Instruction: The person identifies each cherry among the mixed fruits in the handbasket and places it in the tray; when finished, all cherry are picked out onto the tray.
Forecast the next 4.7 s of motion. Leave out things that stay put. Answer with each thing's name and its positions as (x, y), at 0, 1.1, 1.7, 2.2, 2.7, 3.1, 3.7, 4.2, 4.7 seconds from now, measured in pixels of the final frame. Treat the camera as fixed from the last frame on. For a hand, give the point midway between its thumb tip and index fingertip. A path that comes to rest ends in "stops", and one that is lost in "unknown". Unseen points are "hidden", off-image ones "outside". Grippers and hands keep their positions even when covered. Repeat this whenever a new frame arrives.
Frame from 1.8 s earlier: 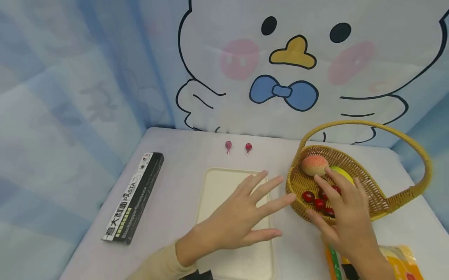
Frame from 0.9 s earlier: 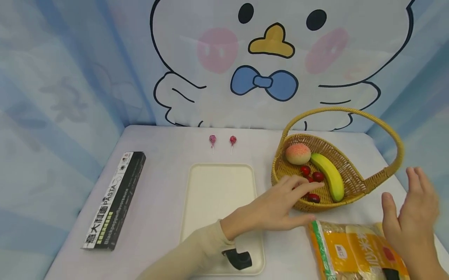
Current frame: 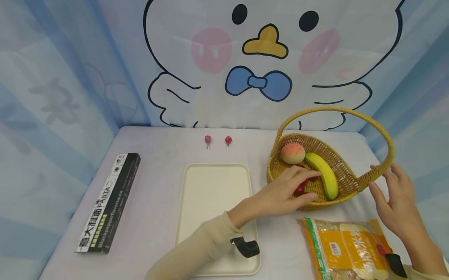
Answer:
red cherry: hidden hidden hidden hidden hidden hidden (311, 181) (315, 179) (320, 177)
left hand: (319, 184) (323, 173) (324, 173) (319, 179) (317, 182) (311, 184) (315, 184) (320, 181) (324, 180)

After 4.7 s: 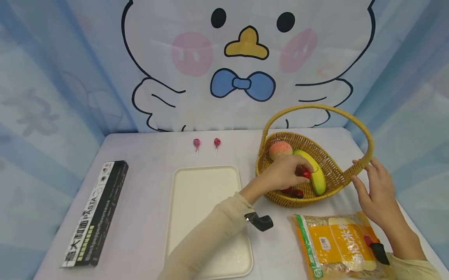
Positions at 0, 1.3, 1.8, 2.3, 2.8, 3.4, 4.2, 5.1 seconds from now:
red cherry: (306, 173) (292, 176) (265, 174) (240, 174) (215, 174) (191, 176) (185, 179) (186, 181)
left hand: (310, 176) (297, 179) (272, 176) (248, 176) (222, 175) (199, 176) (192, 179) (195, 181)

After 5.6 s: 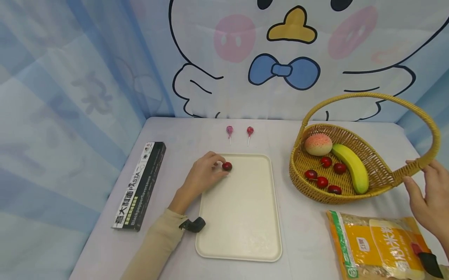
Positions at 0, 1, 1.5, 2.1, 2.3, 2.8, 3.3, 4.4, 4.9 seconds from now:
left hand: (228, 168) (236, 165) (247, 165) (260, 165) (269, 165) (291, 166) (312, 169) (340, 174) (343, 177)

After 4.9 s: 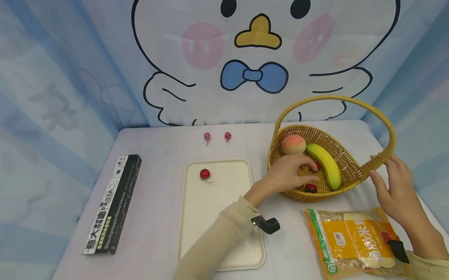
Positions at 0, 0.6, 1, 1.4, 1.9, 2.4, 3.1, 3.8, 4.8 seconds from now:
red cherry: hidden hidden hidden hidden hidden (308, 175) (305, 177) (292, 175) (258, 169)
left hand: (317, 175) (318, 178) (316, 182) (318, 186) (315, 186) (317, 178) (314, 179) (300, 177) (267, 170)

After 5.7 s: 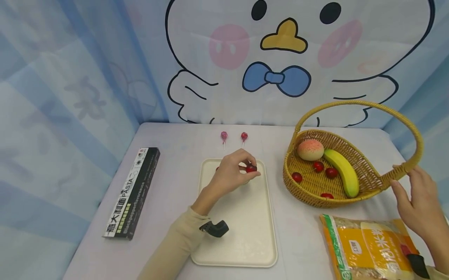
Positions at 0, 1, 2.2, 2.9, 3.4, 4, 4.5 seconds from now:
red cherry: (251, 169) (238, 166) stops
left hand: (258, 171) (244, 167) (245, 167) (244, 162) (250, 163) (266, 165) (280, 166)

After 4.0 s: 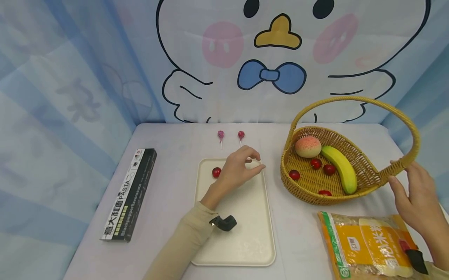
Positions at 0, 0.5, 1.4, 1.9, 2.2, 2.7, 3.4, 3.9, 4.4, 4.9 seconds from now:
red cherry: (325, 193) (325, 193) (325, 193) (325, 193) (325, 193) (325, 193) (325, 193) (325, 189) (326, 184) (326, 180)
left hand: (262, 164) (276, 165) (300, 167) (316, 171) (328, 174) (341, 179) (340, 185) (340, 189) (339, 193) (336, 184)

